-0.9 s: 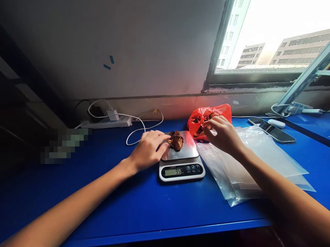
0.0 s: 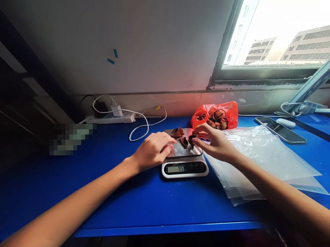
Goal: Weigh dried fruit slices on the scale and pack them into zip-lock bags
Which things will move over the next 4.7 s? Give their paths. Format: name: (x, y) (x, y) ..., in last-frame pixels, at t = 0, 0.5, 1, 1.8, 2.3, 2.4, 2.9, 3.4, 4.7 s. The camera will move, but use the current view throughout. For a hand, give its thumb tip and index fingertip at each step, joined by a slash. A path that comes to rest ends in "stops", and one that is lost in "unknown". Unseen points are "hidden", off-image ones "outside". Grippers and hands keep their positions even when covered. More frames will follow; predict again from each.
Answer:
large dark dried fruit slice: (192, 140) (189, 144) (187, 153) (184, 149) stops
small dark dried fruit slice: (183, 142) (172, 148) (149, 125) (177, 150) (188, 144) (192, 137) (214, 121) (223, 119) hidden
left hand: (170, 146)/(175, 143) (174, 153)/(177, 150) (149, 130)/(153, 125) (167, 156)/(177, 152) (173, 164)/(185, 152) (173, 163)/(183, 151) (180, 164)/(182, 157) (173, 155)/(177, 150) (163, 143)/(165, 138)
right hand: (194, 141)/(194, 138) (192, 145)/(191, 141) (200, 146)/(185, 136) (186, 157)/(181, 148) (193, 149)/(190, 151) (200, 141)/(197, 143) (216, 123)/(216, 125) (224, 122)/(225, 124) (207, 130)/(212, 132)

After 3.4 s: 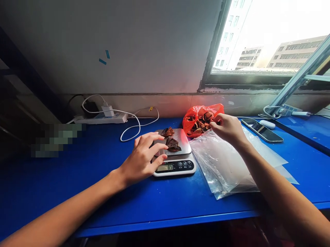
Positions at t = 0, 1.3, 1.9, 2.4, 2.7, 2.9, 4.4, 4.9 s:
tan dried fruit slice: hidden hidden hidden (207, 123) (213, 120) (210, 121) (189, 135) (182, 138)
left hand: (163, 154)/(167, 150) (153, 143)/(156, 138) (154, 144)/(156, 140) (154, 144)/(156, 140) (155, 145)/(157, 141) (156, 147)/(158, 142) (157, 149)/(160, 145) (157, 149)/(160, 145)
right hand: (212, 123)/(213, 125) (198, 131)/(202, 132) (196, 133)/(195, 136) (206, 122)/(205, 126) (212, 121)/(211, 121) (211, 122)/(210, 120) (190, 133)/(190, 133) (185, 136)/(183, 139)

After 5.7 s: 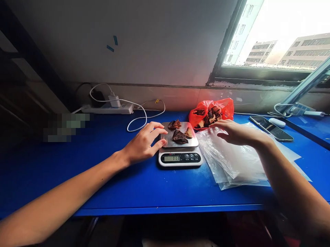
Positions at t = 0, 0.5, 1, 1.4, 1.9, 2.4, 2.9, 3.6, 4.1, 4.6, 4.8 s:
tan dried fruit slice: (189, 133) (189, 133) (190, 136) (189, 135) (189, 135) (190, 135) (197, 141) (203, 137) (226, 112) hidden hidden
right hand: (218, 134)/(209, 132) (200, 132)/(194, 131) (196, 136)/(187, 135) (204, 128)/(199, 129) (196, 134)/(187, 134) (197, 133)/(192, 129) (201, 146)/(195, 140) (207, 145)/(202, 141) (226, 116)/(225, 114) unknown

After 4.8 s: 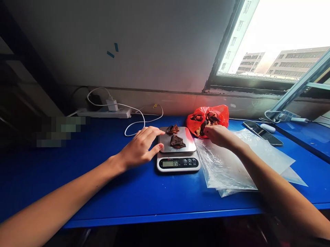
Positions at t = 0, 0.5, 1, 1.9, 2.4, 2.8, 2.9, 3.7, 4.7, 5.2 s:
oval brown dried fruit slice: hidden hidden (204, 125) (188, 136) stops
clear zip-lock bag: (224, 162) (224, 162) (224, 162) (224, 162) (224, 162) (224, 162) (224, 162) (224, 162) (215, 161) (209, 160)
left hand: (161, 144)/(165, 135) (162, 145)/(165, 138) (162, 146)/(165, 139) (162, 144)/(165, 137) (162, 143)/(163, 130) (163, 143)/(163, 128) (163, 143)/(163, 129) (163, 144)/(164, 130) (163, 145)/(165, 132) (164, 146)/(166, 133)
right hand: (209, 135)/(207, 137) (200, 133)/(199, 133) (206, 125)/(206, 132) (192, 133)/(193, 137) (203, 136)/(202, 137) (206, 146)/(202, 144) (206, 145)/(200, 141) (204, 143)/(196, 138) stops

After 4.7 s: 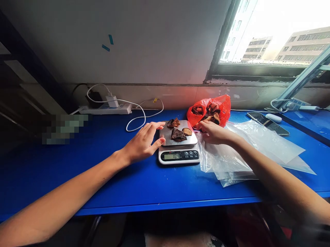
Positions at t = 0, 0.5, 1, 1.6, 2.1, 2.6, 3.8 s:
clear zip-lock bag: (216, 152) (209, 152) (213, 153) hidden (190, 197) (198, 202) (160, 162)
left hand: (164, 139)/(165, 125) (164, 140)/(166, 127) (164, 139)/(165, 125) (176, 156)/(184, 142) (173, 153)/(176, 156) (173, 164)/(172, 167) (175, 196)/(189, 142)
right hand: (206, 135)/(201, 133) (206, 136)/(199, 132) (210, 132)/(204, 131) (182, 148)/(185, 146) (180, 153)/(185, 150) (184, 161)/(179, 159) (176, 174)/(166, 173)

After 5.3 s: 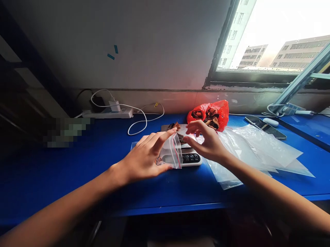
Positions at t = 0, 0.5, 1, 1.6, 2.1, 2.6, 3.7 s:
reddish curled dried fruit slice: (175, 127) (175, 127) (175, 127) (182, 127) (175, 133) hidden hidden
clear zip-lock bag: (162, 151) (161, 150) (162, 149) (164, 146) (164, 146) (164, 152) (173, 197)
left hand: (169, 164)/(176, 130) (165, 160)/(173, 128) (167, 161)/(173, 128) (169, 159)/(173, 124) (172, 158)/(170, 124) (175, 160)/(165, 121) (173, 153)/(173, 157)
right hand: (183, 141)/(185, 132) (184, 140)/(182, 132) (184, 146)/(185, 141) (179, 127)/(177, 117) (190, 135)/(184, 130) (180, 155)/(184, 162) (178, 154)/(179, 155)

